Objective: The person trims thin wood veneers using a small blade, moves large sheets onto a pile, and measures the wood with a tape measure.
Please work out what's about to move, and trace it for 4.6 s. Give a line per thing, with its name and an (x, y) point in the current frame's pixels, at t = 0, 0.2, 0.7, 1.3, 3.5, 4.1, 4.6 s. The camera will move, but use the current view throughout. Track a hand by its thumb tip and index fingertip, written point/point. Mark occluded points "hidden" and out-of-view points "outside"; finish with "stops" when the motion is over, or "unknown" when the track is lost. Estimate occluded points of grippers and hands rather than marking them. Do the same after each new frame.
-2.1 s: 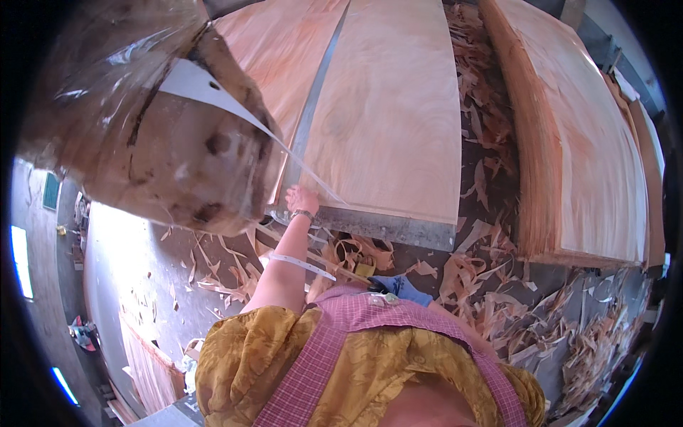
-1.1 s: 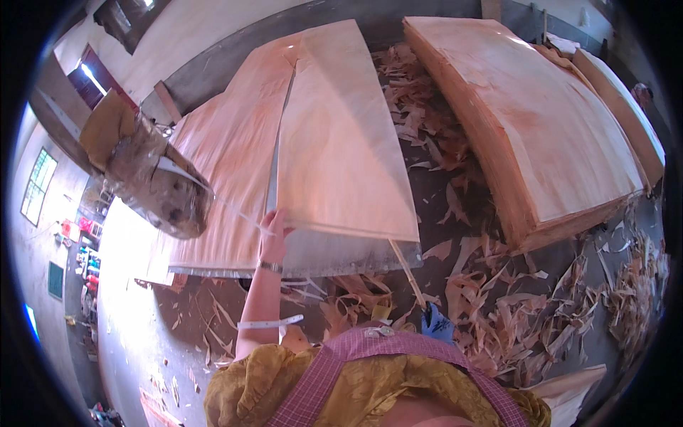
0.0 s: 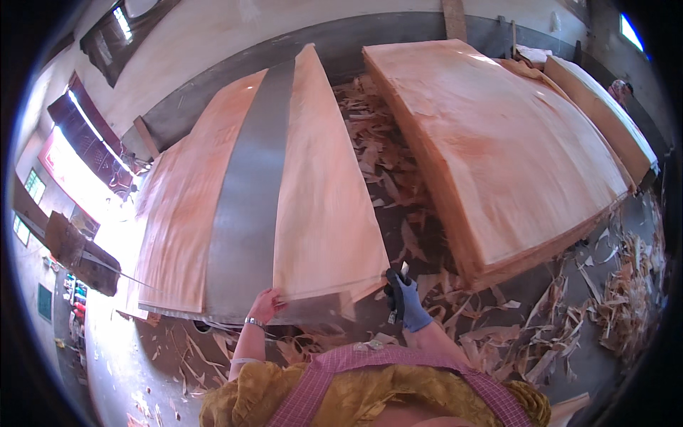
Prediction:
large pale wood veneer sheet: (320, 171) (393, 165) (502, 124) (542, 122) (528, 161) (540, 174) (537, 171)
long thin bamboo stick: hidden hidden hidden hidden hidden (588, 198) (581, 177)
small metal blade: (399, 290) (474, 274) (577, 198) (615, 178) (597, 217) stops
left hand: (279, 289)/(280, 290) (341, 281)/(343, 283) (490, 195)/(490, 198) (528, 226)/(533, 233) (508, 255)/(510, 257) (503, 258)/(503, 263) (501, 259)/(501, 262)
right hand: (391, 272)/(390, 279) (469, 253)/(467, 263) (571, 179)/(573, 188) (609, 169)/(608, 175) (592, 210)/(591, 211) stops

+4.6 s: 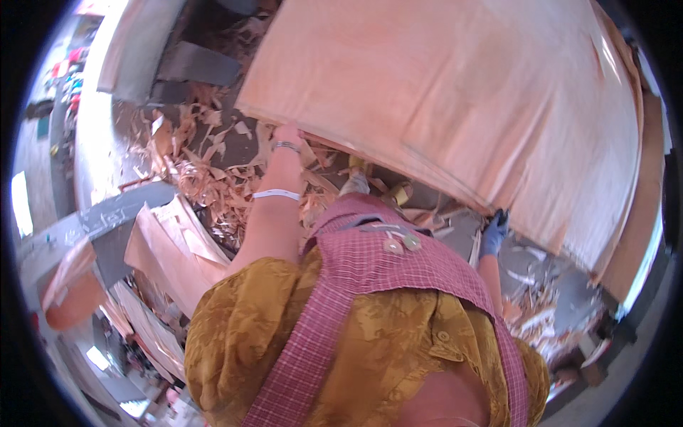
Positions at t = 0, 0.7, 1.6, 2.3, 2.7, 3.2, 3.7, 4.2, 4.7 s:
large pale wood veneer sheet: (448, 64) (468, 13) (488, 22) (492, 25) (495, 25) (497, 20) (484, 12) (483, 14) outside
long thin bamboo stick: (529, 156) (551, 105) (553, 106) (571, 140) (582, 155) (594, 154) (602, 123) (601, 102) (555, 10)
small metal blade: (501, 220) (478, 216) (486, 226) (511, 249) (524, 275) (538, 280) (556, 235) (560, 221) (534, 138)
left hand: (290, 120)/(293, 123) (361, 150)/(360, 126) (357, 146)/(355, 123) (355, 147)/(353, 122) (356, 147)/(352, 123) (356, 145)/(354, 123) (348, 139)/(350, 119) (359, 146)/(357, 124) (359, 143)/(353, 129)
right hand: (497, 208)/(505, 204) (478, 209)/(477, 213) (486, 218)/(484, 222) (510, 242)/(509, 247) (525, 267)/(522, 273) (539, 273)/(537, 278) (561, 225)/(554, 231) (564, 207)/(556, 215) (537, 118)/(530, 119)

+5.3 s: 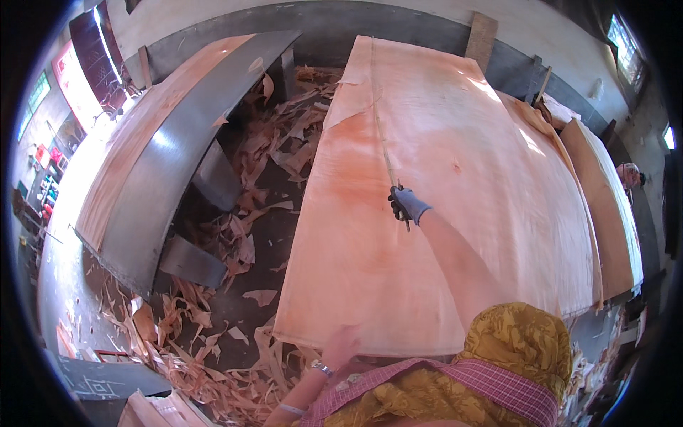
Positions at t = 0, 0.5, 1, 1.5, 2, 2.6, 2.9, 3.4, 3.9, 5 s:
long thin bamboo stick: (378, 112) (407, 128) (395, 170) (388, 236) (342, 239) (358, 246) (407, 262) (409, 264) (402, 271) (421, 266)
small metal blade: (403, 208) (419, 236) (423, 308) (419, 383) (425, 392) (432, 402) (435, 408) (440, 394) (443, 404) (426, 401)
left hand: (360, 340)/(359, 327) (326, 344)/(323, 332) (338, 358)/(335, 347) (331, 366)/(334, 354) (306, 375)/(308, 364) (330, 375)/(334, 364) (339, 382)/(342, 370) (330, 391)/(330, 380) (322, 393)/(323, 382) (283, 321)/(275, 321)
right hand: (391, 188)/(395, 198) (411, 216)/(410, 226) (413, 291)/(409, 299) (413, 376)/(415, 378) (400, 409)/(406, 404) (413, 406)/(419, 401) (427, 405)/(431, 401) (433, 392)/(438, 388) (438, 404)/(443, 398) (421, 393)/(417, 390)

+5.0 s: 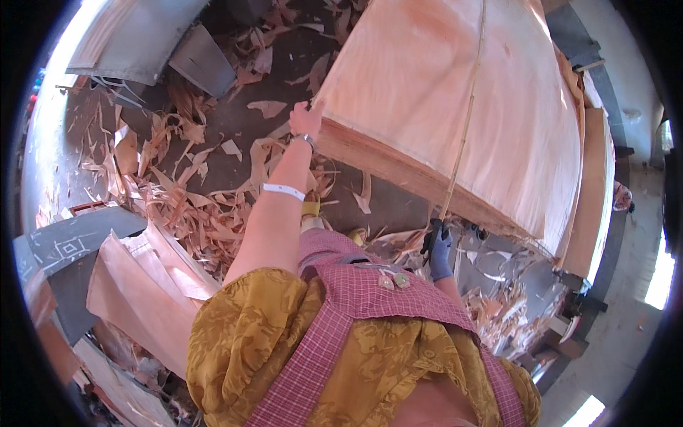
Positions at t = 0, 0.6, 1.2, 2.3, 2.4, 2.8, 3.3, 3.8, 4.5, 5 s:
large wood veneer sheet with a hole: outside outside outside outside outside outside outside (132, 3) outside outside
long thin bamboo stick: (473, 91) (458, 92) (456, 42) (103, 31) (98, 13) (85, 37) (79, 31) (87, 16) hidden hidden
small metal blade: (440, 235) (415, 197) (412, 145) (109, 68) (111, 60) (117, 51) (118, 54) (83, 40) hidden (71, 47)
left hand: (318, 104)/(305, 105) (308, 108)/(306, 110) (225, 169)/(223, 170) (92, 70)/(101, 73) (90, 70)/(94, 76) (80, 71)/(79, 80) (70, 72)/(69, 79) (73, 60)/(71, 67) (72, 76)/(76, 68) (72, 67)/(72, 70)
right hand: (438, 223)/(432, 221) (414, 185)/(409, 193) (415, 124)/(407, 129) (106, 61)/(110, 65) (105, 59)/(111, 61) (111, 53)/(117, 55) (116, 52)/(119, 54) (81, 37)/(92, 29) unknown

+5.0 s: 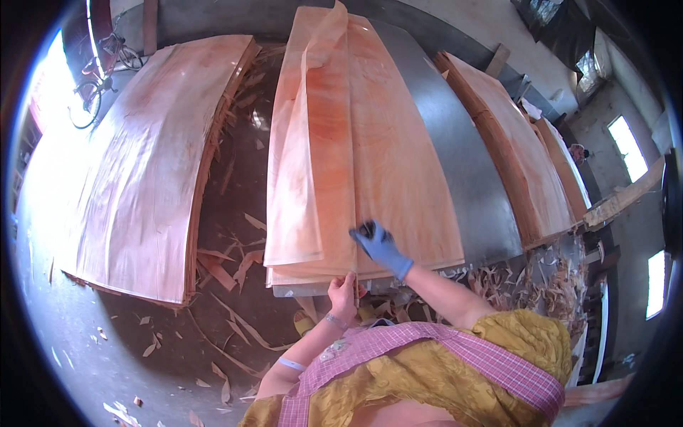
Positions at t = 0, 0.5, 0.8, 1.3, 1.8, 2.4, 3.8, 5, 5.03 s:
large wood veneer sheet with a hole: (331, 144) (362, 155) (407, 164) (418, 159) (396, 153) (393, 147) (423, 147) (437, 155) (440, 158)
long thin bamboo stick: (352, 160) (430, 185) (478, 261) (471, 259) (468, 272) (459, 257) (491, 250) (502, 199) (506, 202)
small metal blade: (366, 231) (460, 218) (500, 246) (494, 248) (484, 262) (476, 276) (506, 274) (515, 295) (517, 298)
left hand: (348, 271)/(348, 277) (343, 281)/(365, 273) (307, 337)/(310, 319) (328, 281)/(328, 279) (325, 275)/(329, 274) (327, 257)/(331, 260) (346, 256)/(349, 262) (335, 251)/(328, 250) (338, 250)/(331, 248)
right hand: (346, 233)/(353, 232) (457, 206)/(452, 209) (494, 240)/(490, 237) (484, 239)/(481, 237) (477, 252)/(477, 250) (473, 270)/(475, 270) (503, 270)/(504, 273) (511, 291)/(512, 295) (513, 292)/(514, 296)

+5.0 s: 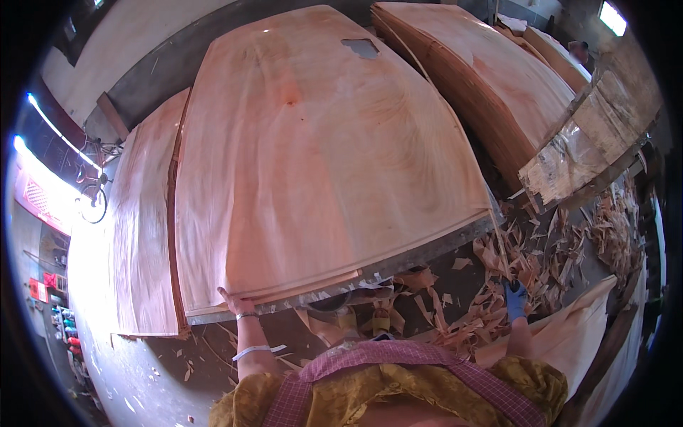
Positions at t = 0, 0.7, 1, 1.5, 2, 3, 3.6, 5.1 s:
large wood veneer sheet with a hole: (315, 144) (307, 151) (305, 148) (299, 150) (318, 142) stops
long thin bamboo stick: (470, 149) (379, 129) (392, 156) (291, 151) (268, 147) hidden hidden hidden
small metal blade: (513, 287) (431, 245) (440, 254) (342, 267) (455, 205) (484, 323) (501, 397) (609, 119)
narrow wood veneer strip: hidden hidden hidden hidden hidden (553, 368) (553, 368) (613, 141)
left hand: (219, 286)/(228, 281) (204, 296)/(207, 291) (215, 302)/(217, 297) (212, 302)/(212, 296) (219, 300)/(226, 294) (362, 212)/(357, 198) (499, 221)/(502, 215) (555, 157)/(550, 160)
right hand: (505, 281)/(510, 285) (417, 242)/(431, 241) (431, 252)/(441, 253) (325, 247)/(325, 259) (448, 206)/(458, 194) (479, 322)/(484, 321) (508, 387)/(508, 393) (616, 107)/(612, 105)

